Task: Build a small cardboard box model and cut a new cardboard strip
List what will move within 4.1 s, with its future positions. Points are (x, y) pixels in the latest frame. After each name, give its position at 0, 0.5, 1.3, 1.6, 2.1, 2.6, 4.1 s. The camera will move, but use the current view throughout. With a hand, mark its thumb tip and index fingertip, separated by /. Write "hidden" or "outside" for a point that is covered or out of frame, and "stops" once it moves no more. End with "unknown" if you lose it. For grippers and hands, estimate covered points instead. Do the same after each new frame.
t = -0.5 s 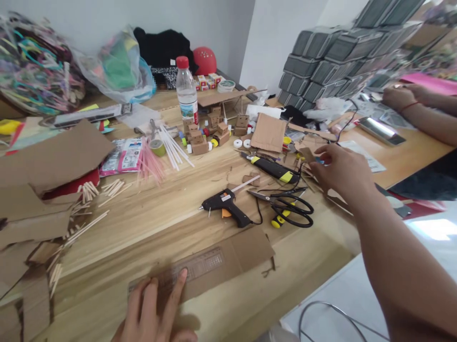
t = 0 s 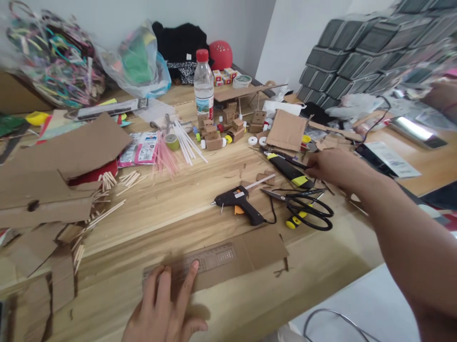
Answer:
black pen: hidden (319, 166) (233, 239) stops
right hand: (309, 168)/(310, 174) (284, 187)/(297, 191) (201, 250)/(206, 252) (201, 250)/(207, 253) (196, 251)/(206, 252) (198, 251)/(205, 253) (200, 251)/(205, 253)

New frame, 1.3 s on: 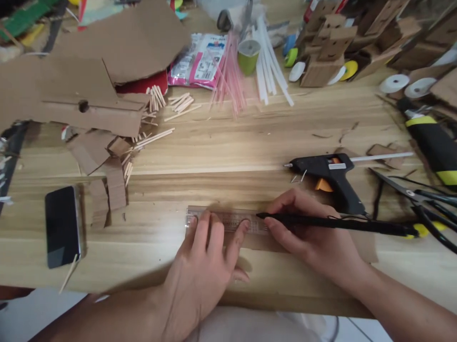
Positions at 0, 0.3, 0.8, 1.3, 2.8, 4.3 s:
black pen: (332, 223) (325, 222) (320, 219) (320, 220) (320, 221) (322, 224)

